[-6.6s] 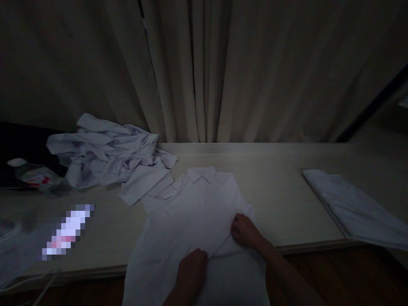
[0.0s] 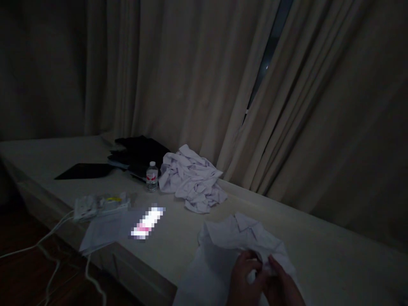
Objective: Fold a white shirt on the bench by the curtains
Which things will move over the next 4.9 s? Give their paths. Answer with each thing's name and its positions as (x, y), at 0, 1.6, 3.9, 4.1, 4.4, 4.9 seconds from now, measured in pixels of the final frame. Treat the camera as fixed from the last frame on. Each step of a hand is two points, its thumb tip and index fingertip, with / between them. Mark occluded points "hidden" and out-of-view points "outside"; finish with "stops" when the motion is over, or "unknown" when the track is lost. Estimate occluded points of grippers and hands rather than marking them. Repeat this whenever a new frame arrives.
white collared shirt: (235, 268) (251, 288) (249, 279) (248, 273) (256, 274) (241, 262)
left hand: (267, 275)/(268, 274) (210, 246)/(209, 245) (226, 214)/(221, 216) (222, 206)/(219, 210) (212, 254)/(203, 266) (222, 268)/(225, 259)

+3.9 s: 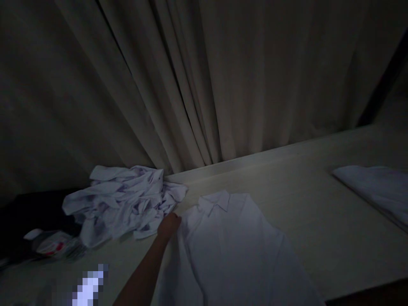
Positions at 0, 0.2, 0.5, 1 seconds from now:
white collared shirt: (231, 259) (228, 255) (226, 263) outside
left hand: (183, 216)/(179, 222) (174, 212)/(173, 219) (163, 295)/outside (190, 290)/(193, 271)

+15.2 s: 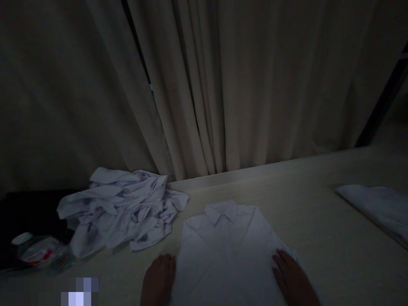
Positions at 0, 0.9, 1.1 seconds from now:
left hand: (175, 259)/(175, 259) (193, 270)/(185, 252) (196, 250)/(190, 237)

